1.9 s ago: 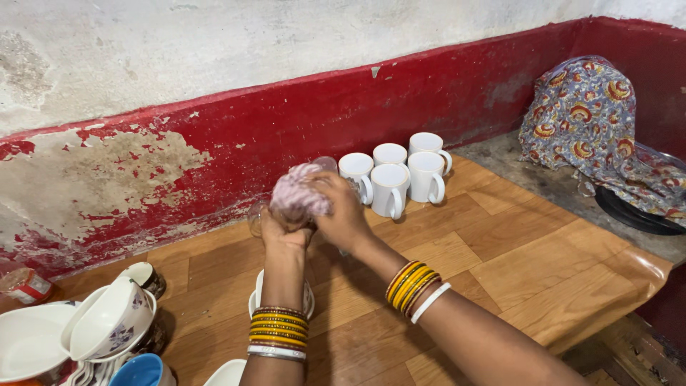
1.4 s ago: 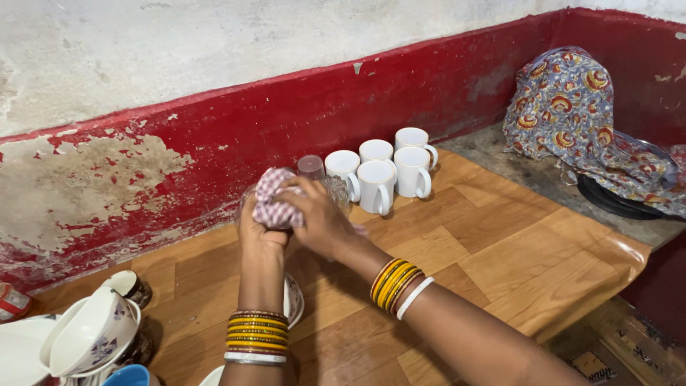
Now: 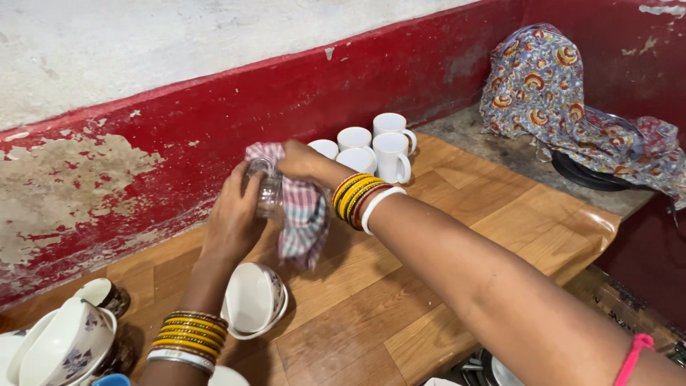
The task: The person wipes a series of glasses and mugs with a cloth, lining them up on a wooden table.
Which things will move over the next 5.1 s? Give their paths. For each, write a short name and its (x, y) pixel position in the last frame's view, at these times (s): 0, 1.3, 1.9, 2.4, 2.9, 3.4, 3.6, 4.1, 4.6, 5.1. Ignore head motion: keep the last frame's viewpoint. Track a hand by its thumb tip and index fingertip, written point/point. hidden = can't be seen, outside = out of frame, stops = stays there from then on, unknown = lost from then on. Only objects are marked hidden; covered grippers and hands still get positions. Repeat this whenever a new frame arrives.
pink checkered cloth: (300, 212) (332, 287) stops
small clear glass mug: (264, 189) (234, 199) (259, 208) (267, 226) (264, 224) (263, 220) (265, 219) (261, 212) (255, 205) (253, 204)
left hand: (259, 213)/(259, 169) (240, 185)/(213, 190) (231, 198)/(250, 223) (250, 223)/(256, 224) (246, 225)/(248, 222) (248, 223)/(251, 223) (250, 221)/(254, 224) (244, 212)/(256, 220) (239, 218)/(244, 221) (242, 236)/(243, 238)
right hand: (282, 168)/(282, 163) (274, 224)/(265, 189) (255, 224)/(251, 191) (259, 216)/(267, 214) (267, 226)/(267, 216) (271, 232)/(256, 217) (269, 238)/(258, 231) (267, 242)/(261, 222) (258, 241)/(259, 210) (253, 243)/(257, 209)

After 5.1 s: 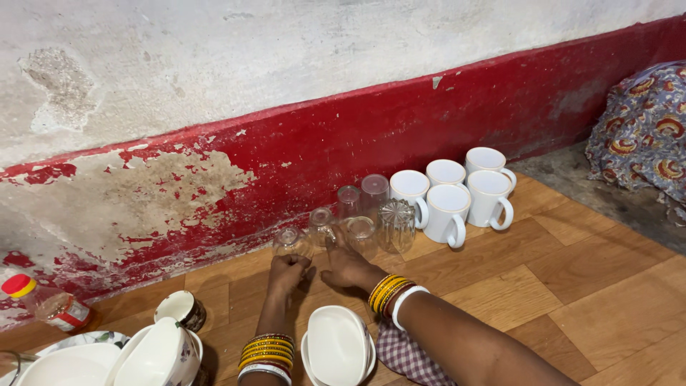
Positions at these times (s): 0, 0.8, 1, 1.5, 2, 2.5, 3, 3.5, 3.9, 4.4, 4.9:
pink checkered cloth: (407, 355) (407, 355) (407, 355) (407, 355) (407, 355) (407, 355) (407, 355) (407, 355) (407, 355) (419, 351) (421, 287)
clear glass tumbler: hidden hidden outside outside outside outside outside (291, 281) (349, 258) (353, 240) (378, 247)
left hand: (308, 260)/(309, 262) (296, 252)/(301, 251) (288, 257)/(290, 255) (242, 284)/(246, 282) outside outside (183, 355)/(186, 365) (295, 260)/(284, 247) (342, 223)/(358, 226) (348, 212)/(353, 217) (387, 223)/(401, 214)
right hand: (323, 274)/(330, 236) (303, 260)/(310, 230) (291, 268)/(301, 238) (248, 299)/(252, 277) outside/(173, 385) outside (192, 347)/(176, 375) (304, 233)/(300, 225) (373, 231)/(361, 234) (388, 324)/(397, 301) (388, 236)/(396, 210)

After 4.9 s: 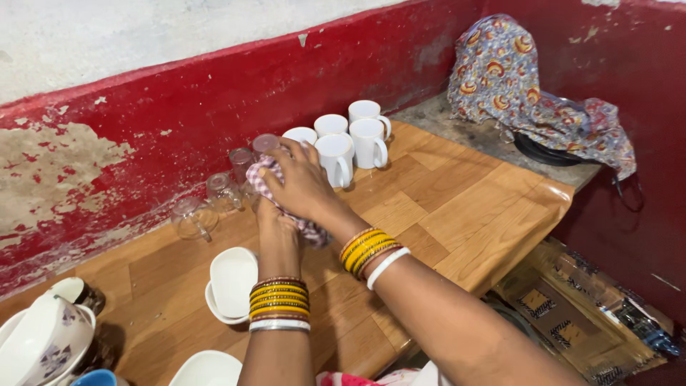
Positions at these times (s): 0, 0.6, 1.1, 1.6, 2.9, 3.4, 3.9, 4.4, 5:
pink checkered cloth: (281, 195) (334, 218) (317, 203) (323, 212) (331, 224) (336, 231) (310, 195) (317, 205) (326, 215)
clear glass tumbler: (268, 193) (300, 181) (282, 192) (263, 189) (283, 186) (260, 187) (267, 182) (267, 191) (275, 185)
left hand: (272, 169)/(286, 161) (289, 172)/(298, 183) (266, 178)/(286, 171) (221, 196)/(241, 175) (287, 156)/(277, 166) (238, 162)/(255, 165) (248, 156)/(263, 158) (244, 160)/(252, 177) (298, 204)/(273, 166)
right hand: (266, 175)/(272, 153) (327, 166)/(314, 172) (297, 171)/(290, 166) (290, 191)/(284, 176) (292, 197)/(283, 191) (288, 202)/(276, 199) (290, 164)/(272, 139) (293, 171)/(280, 155) (292, 176)/(290, 179)

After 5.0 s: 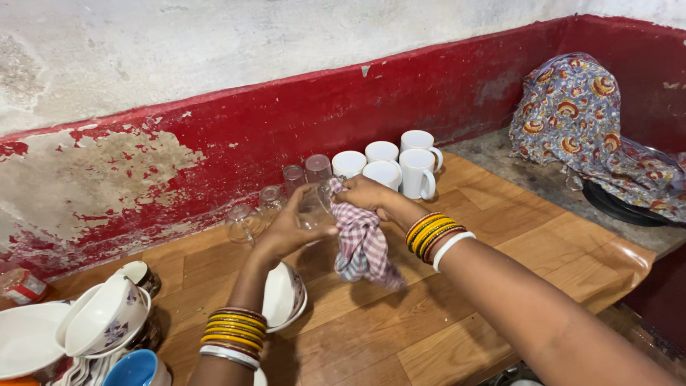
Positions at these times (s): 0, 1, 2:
pink checkered cloth: (359, 241) (321, 216) (352, 242)
clear glass tumbler: (316, 206) (297, 194) (318, 217)
left hand: (334, 227)/(318, 188) (283, 181)/(309, 183) (296, 220)/(313, 206)
right hand: (334, 199)/(333, 201) (321, 172)/(319, 166) (355, 200)/(345, 204)

